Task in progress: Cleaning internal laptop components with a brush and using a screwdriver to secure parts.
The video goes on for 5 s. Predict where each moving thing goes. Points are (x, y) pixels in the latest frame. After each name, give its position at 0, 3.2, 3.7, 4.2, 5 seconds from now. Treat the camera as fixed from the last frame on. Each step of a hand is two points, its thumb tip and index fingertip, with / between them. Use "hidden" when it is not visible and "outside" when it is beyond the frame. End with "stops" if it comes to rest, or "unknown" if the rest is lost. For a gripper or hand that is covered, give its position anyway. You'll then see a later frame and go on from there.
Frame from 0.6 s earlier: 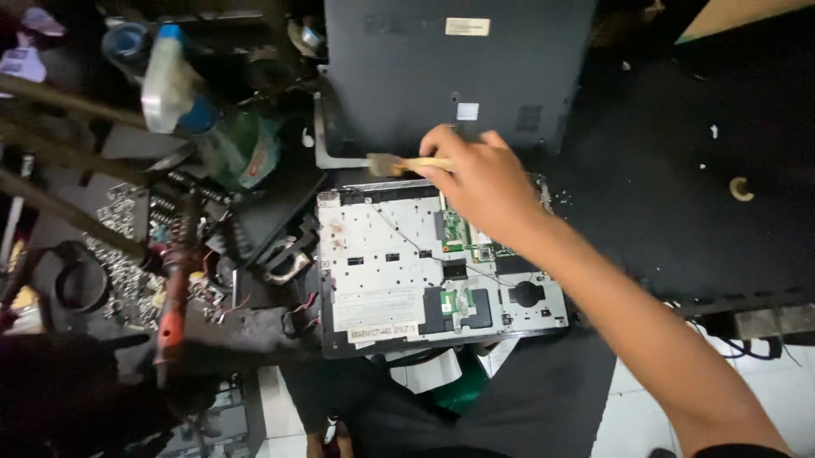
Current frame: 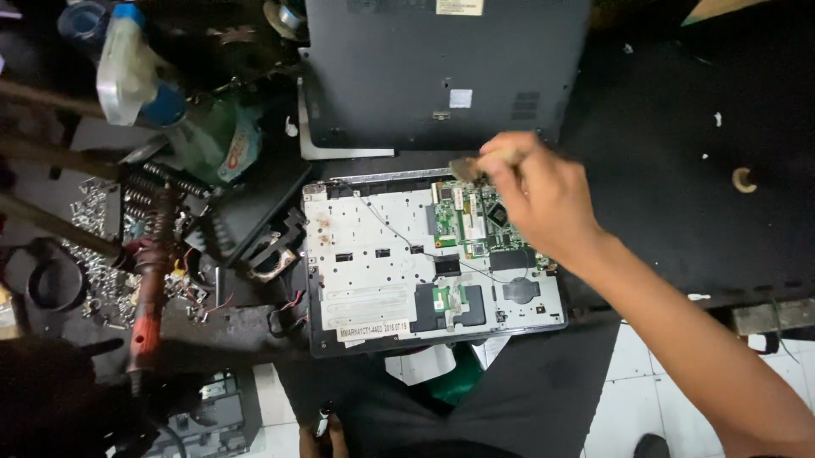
wooden-handled paintbrush: (490, 162) (600, 276) (564, 178) (528, 161) (413, 170)
right hand: (494, 163)/(495, 173) (598, 273)/(585, 269) (576, 173)/(564, 168) (537, 147)/(531, 151) (410, 167)/(403, 170)

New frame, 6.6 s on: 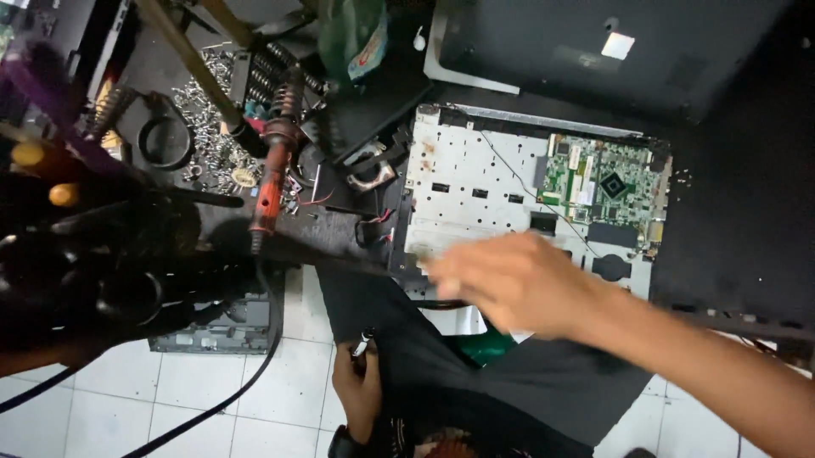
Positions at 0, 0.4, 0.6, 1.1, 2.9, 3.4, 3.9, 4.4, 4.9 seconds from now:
wooden-handled paintbrush: (437, 267) (543, 298) (539, 349) (565, 372) (537, 102) stops
left hand: (370, 347)/(367, 354) (370, 345)/(366, 341) (371, 343)/(366, 351) (367, 343)/(360, 356) (368, 340)/(350, 333) unknown
right hand: (451, 282)/(433, 282) (548, 329)/(544, 328) (558, 362)/(555, 355) (580, 389)/(591, 375) (630, 95)/(623, 68) (624, 249)/(635, 223) (629, 239)/(655, 211) (429, 194)/(424, 177) (375, 146)/(388, 135)

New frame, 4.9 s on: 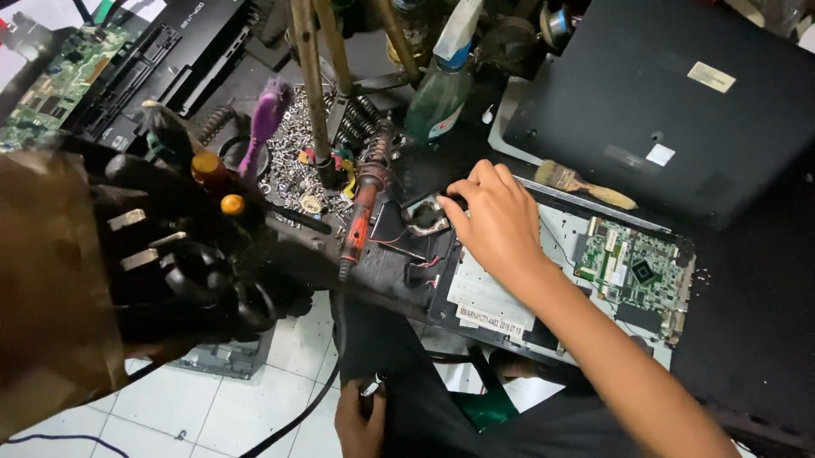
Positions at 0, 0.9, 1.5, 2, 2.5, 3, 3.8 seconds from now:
wooden-handled paintbrush: (585, 187) (585, 187) (585, 187) (585, 187) (585, 187) (586, 188) (666, 314)
black and white screwdriver: (372, 388) (371, 387) (370, 387) (416, 396) (452, 389) (450, 389) (500, 340)
small silver finned heatsink: (423, 205) (431, 205) (471, 199) (505, 361) (486, 387) (477, 396) (532, 335)
left hand: (379, 389)/(372, 381) (380, 389)/(372, 387) (379, 385)/(373, 380) (454, 401)/(445, 363) (488, 400)/(470, 351) (480, 406)/(469, 376) (533, 349)/(529, 318)
right hand: (442, 201)/(453, 193) (455, 218)/(467, 219) (476, 210)/(464, 225) (537, 401)/(548, 390) (530, 441)/(531, 439) (596, 201)/(601, 187) (690, 334)/(675, 313)

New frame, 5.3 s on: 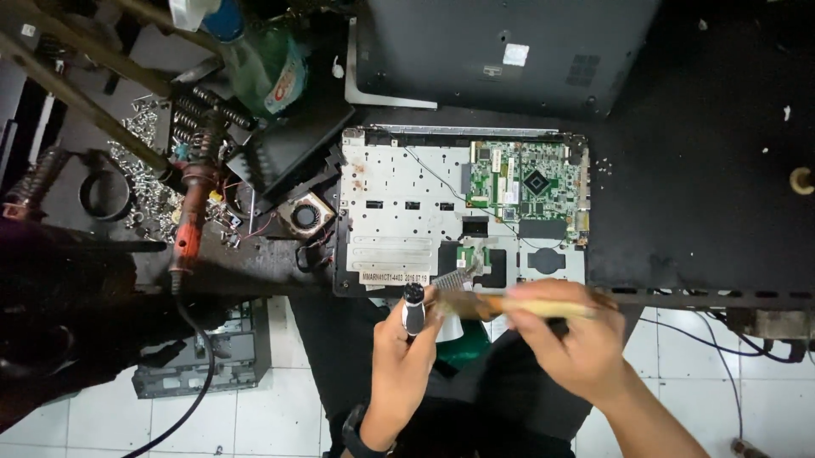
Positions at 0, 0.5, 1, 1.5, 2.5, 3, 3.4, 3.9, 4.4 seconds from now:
wooden-handled paintbrush: (512, 305) (538, 281) (536, 270) (511, 310) (539, 294) (514, 318) (501, 322) (506, 310) (512, 304)
black and white screwdriver: (414, 310) (405, 295) (414, 292) (419, 302) (377, 291) (402, 293) (394, 289) (395, 294) (400, 307)
small silver finned heatsink: (450, 280) (446, 293) (448, 280) (452, 278) (426, 282) (434, 296) (440, 285) stops
left hand: (437, 317)/(442, 291) (431, 300)/(436, 273) (448, 299)/(449, 280) (447, 305)/(440, 325) (408, 286)/(416, 292) (424, 287)/(437, 319) (419, 288)/(445, 306) (429, 292)/(443, 294) (433, 306)/(435, 275)
right hand: (514, 315)/(516, 289) (558, 278)/(549, 272) (568, 258)/(553, 263) (513, 320)/(519, 295) (539, 302)/(547, 289) (521, 328)/(521, 306) (504, 331)/(499, 309) (501, 316)/(508, 295) (506, 311)/(513, 293)

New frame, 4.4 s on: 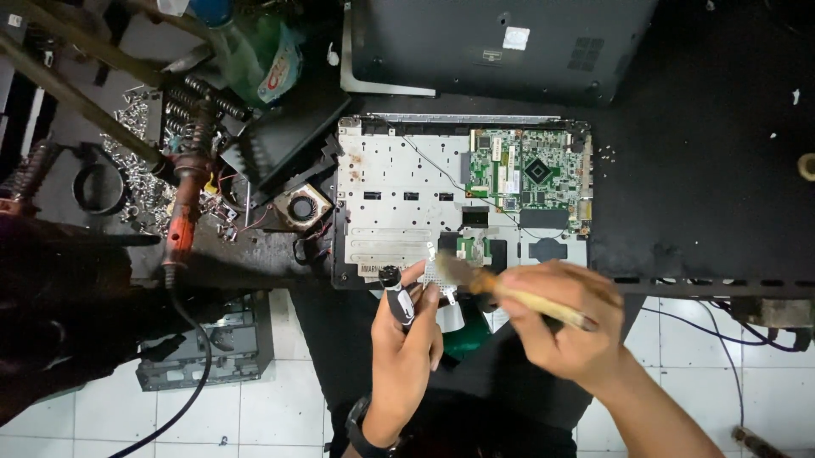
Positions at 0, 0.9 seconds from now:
wooden-handled paintbrush: (512, 294) (543, 268)
right hand: (505, 300)/(513, 282) (534, 274)/(547, 256)

